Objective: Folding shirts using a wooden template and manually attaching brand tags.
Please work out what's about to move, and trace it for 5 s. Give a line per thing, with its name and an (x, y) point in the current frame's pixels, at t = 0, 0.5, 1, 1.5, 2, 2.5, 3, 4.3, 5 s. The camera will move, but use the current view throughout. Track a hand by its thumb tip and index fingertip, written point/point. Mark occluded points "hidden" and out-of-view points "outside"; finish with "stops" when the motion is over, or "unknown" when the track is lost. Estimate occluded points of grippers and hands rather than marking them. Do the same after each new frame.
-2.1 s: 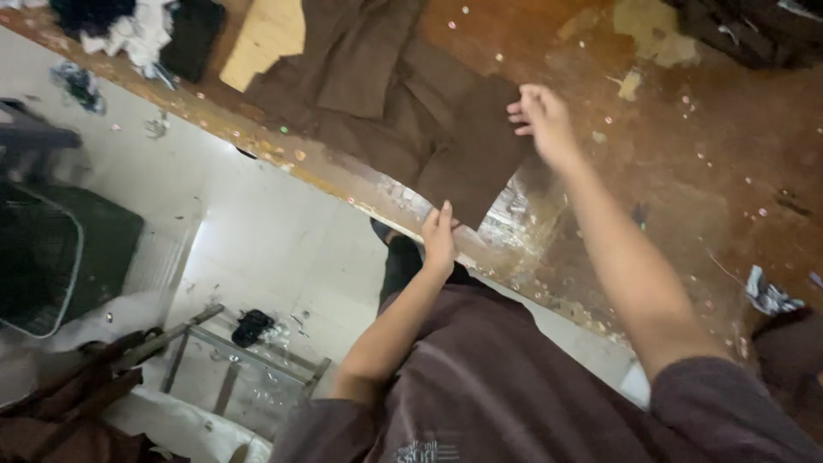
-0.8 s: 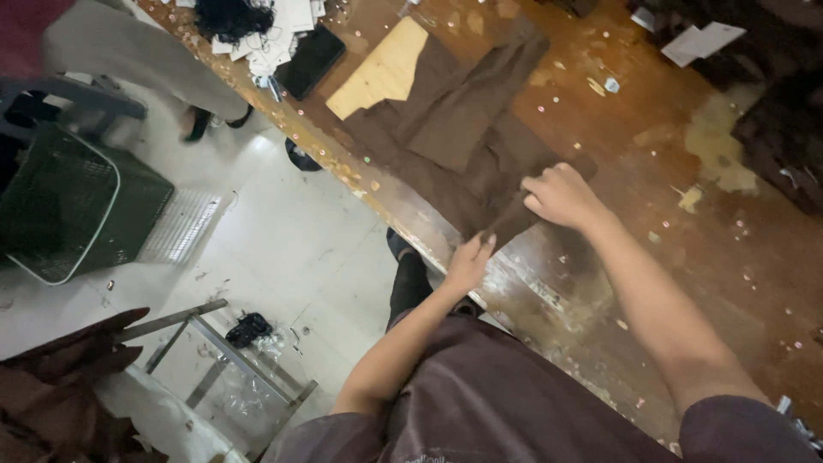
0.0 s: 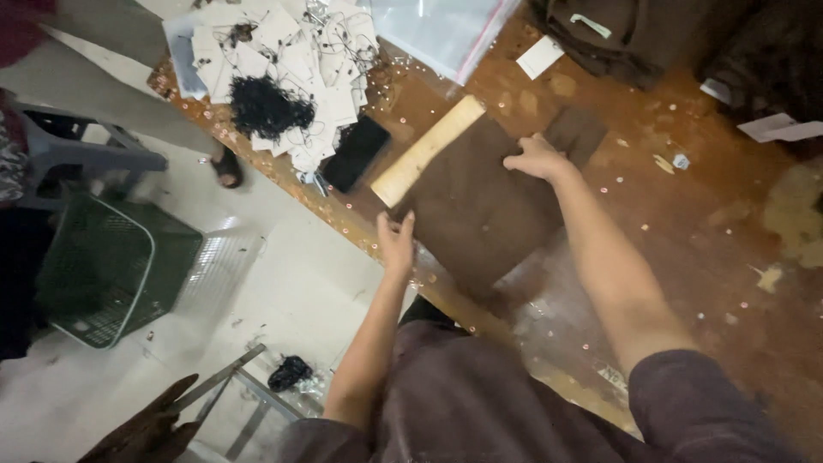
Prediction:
brown collared shirt: (486, 206) (505, 242) (518, 229) (515, 211) (447, 154) (446, 118) (446, 118) (448, 159) (453, 162)
wooden folding board: (431, 152) (540, 318) (560, 278) (698, 272) (713, 281) stops
white paper brand tag: hidden hidden hidden hidden hidden hidden outside (502, 281) (470, 278)
left hand: (408, 216)/(396, 215) (469, 313)/(472, 302) (487, 290)/(473, 280) (472, 254)/(461, 269) (340, 130)/(336, 126) (341, 30)/(333, 18) (347, 58)/(337, 34) (455, 227)/(449, 223) (437, 201)/(440, 200)
right hand: (506, 167)/(520, 145) (550, 253)/(540, 245) (556, 292)/(557, 297) (721, 333)/(753, 335) (441, 174)/(467, 151) (384, 28)/(393, 34) (388, 4)/(391, 3) (468, 252)/(474, 243) (453, 258)/(460, 238)

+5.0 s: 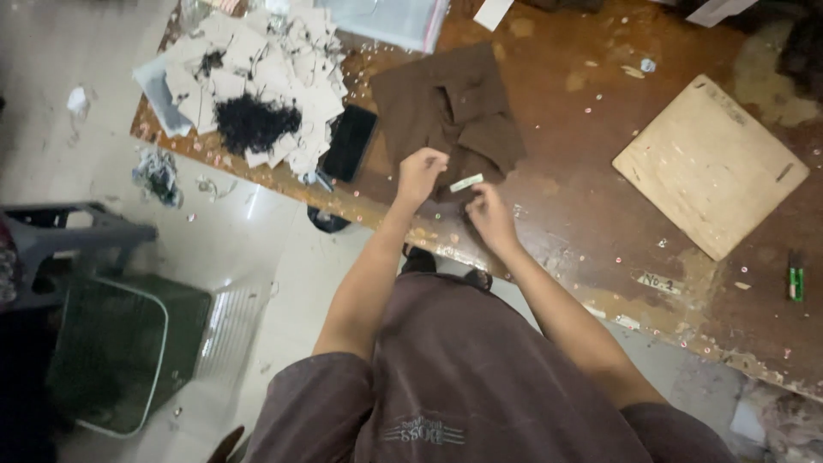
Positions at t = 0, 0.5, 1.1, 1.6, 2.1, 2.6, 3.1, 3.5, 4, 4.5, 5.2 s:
brown collared shirt: (447, 118) (449, 114) (448, 117) (448, 115) (449, 119) (461, 103) outside outside stops
white paper brand tag: (500, 204) (478, 207) (466, 202) (461, 198) (470, 145) (479, 93) outside outside hidden hidden hidden
left hand: (442, 159)/(446, 157) (448, 158)/(441, 130) (461, 181)/(464, 146) (466, 176)/(462, 146) (400, 162)/(377, 166) (449, 116)/(430, 101) outside (443, 101)/(445, 77) (340, 392)/(323, 388) outside outside
right hand: (473, 208)/(474, 187) (486, 190)/(484, 188) (471, 182)/(472, 177) (469, 183)/(469, 178) (484, 204)/(481, 198) (488, 70)/(499, 67) outside (498, 125)/(511, 120) (350, 337)/(331, 334) outside outside

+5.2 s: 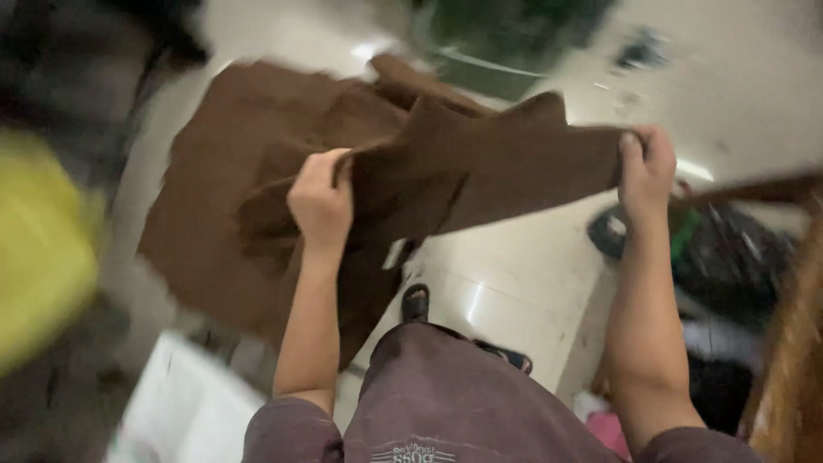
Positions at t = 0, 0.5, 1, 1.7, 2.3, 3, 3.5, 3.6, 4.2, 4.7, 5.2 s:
brown collared shirt: (469, 167) (624, 369) outside outside outside outside outside outside outside outside outside
wooden folding board: outside outside outside outside outside outside (796, 448) outside outside stops
left hand: (354, 164)/(354, 160) (772, 420)/(760, 411) outside/(804, 450) outside outside outside outside outside (715, 358)/(724, 344) outside (788, 351)/(779, 330)
right hand: (626, 152)/(621, 152) outside outside outside outside outside outside outside outside outside outside

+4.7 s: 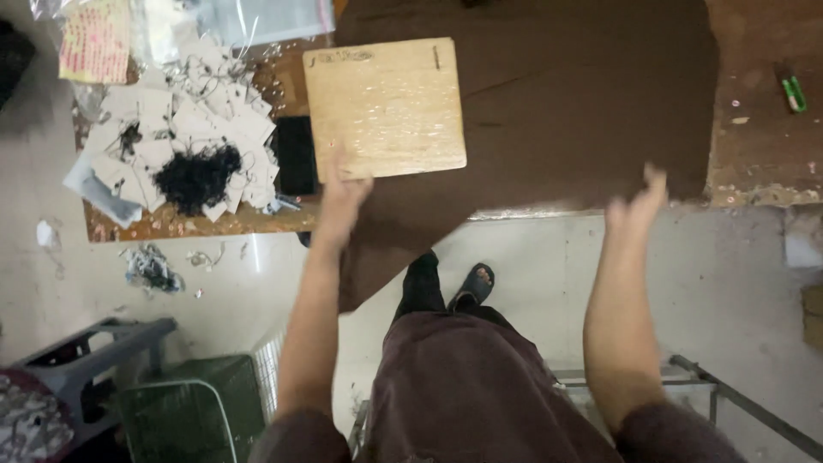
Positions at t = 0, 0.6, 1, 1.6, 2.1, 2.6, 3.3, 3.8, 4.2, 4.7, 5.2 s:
brown collared shirt: (527, 116) (530, 77) (535, 51) (528, 62) (527, 71) (526, 106) (512, 84) (522, 102) (526, 110) (509, 120) (478, 127)
left hand: (375, 175)/(341, 149) (346, 215)/(332, 220) (375, 86)/(380, 79) (395, 86)/(391, 88) (371, 4)/(362, 2) (383, 120)/(371, 89) (400, 97)/(418, 111) (409, 144)/(398, 121) (487, 122)/(474, 105) (700, 152)/(704, 115) (591, 158)/(577, 172)
right hand: (644, 162)/(653, 166) (575, 130)/(601, 125) (464, 42)/(480, 25) outside outside (555, 76)/(558, 28) outside (412, 76)/(417, 51) (634, 45)/(647, 20) (675, 47)/(677, 35) (647, 102)/(617, 97)

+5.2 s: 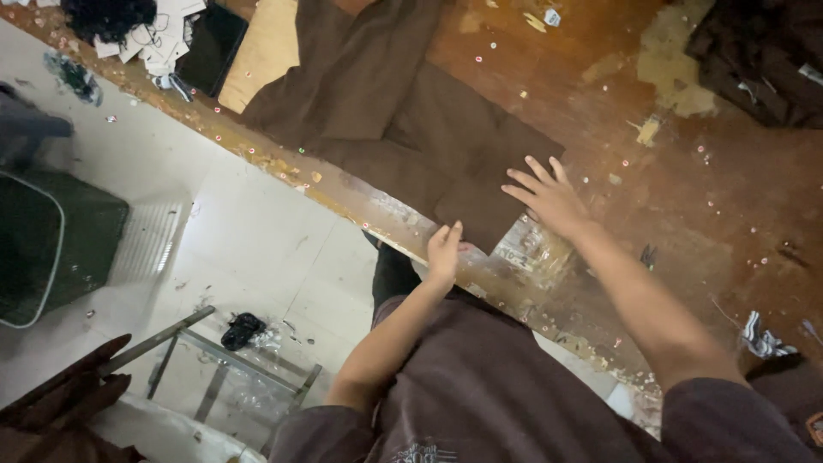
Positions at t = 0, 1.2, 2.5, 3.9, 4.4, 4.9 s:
brown collared shirt: (405, 135) (350, 97) (383, 103) (350, 70) stops
wooden folding board: (261, 54) (266, 18) (540, 205) (550, 152) stops
left hand: (461, 223)/(452, 228) (233, 95)/(229, 105) (328, 155)/(313, 157) outside outside outside
right hand: (530, 208)/(506, 187) (340, 23)/(363, 10) (577, 242)/(580, 245) unknown

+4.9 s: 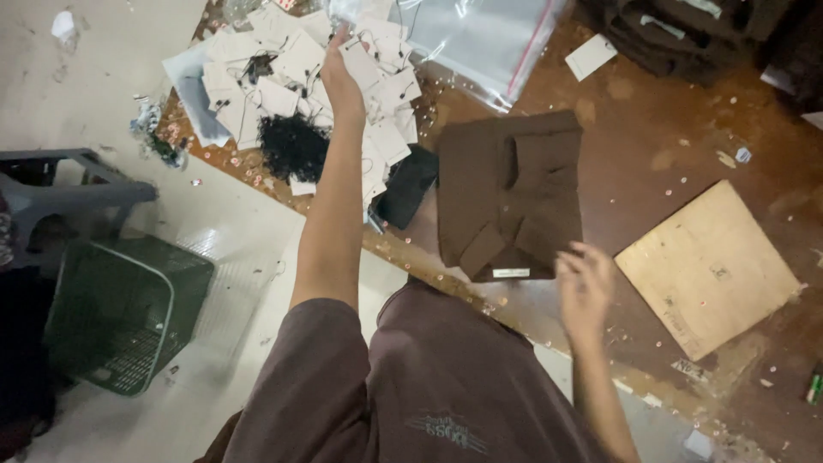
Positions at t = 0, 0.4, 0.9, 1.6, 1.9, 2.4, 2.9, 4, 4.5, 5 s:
brown collared shirt: (509, 195) (509, 195) (500, 181) (495, 168) (502, 173) (505, 178) (501, 173) (495, 178) (497, 175) (512, 151)
white paper brand tag: (361, 64) (355, 72) (525, 290) (565, 279) (558, 288) (519, 307) hidden (531, 316) (522, 300) (551, 238)
left hand: (336, 48)/(342, 28) (370, 78)/(360, 46) (542, 274)/(559, 268) (521, 283)/(520, 278) (525, 287)/(537, 283) (508, 247)/(508, 247) (509, 261)/(506, 243) (529, 302)/(545, 282) (521, 284)/(519, 272) (502, 247)/(499, 230)
right hand: (567, 266)/(562, 259) (544, 277)/(542, 265) (546, 288)/(537, 289) (523, 291)/(519, 286) (520, 278)/(519, 274) (519, 316)/(521, 305) (516, 304)/(514, 289) (526, 291)/(527, 282) (526, 301)/(541, 286) (568, 241)/(581, 218)

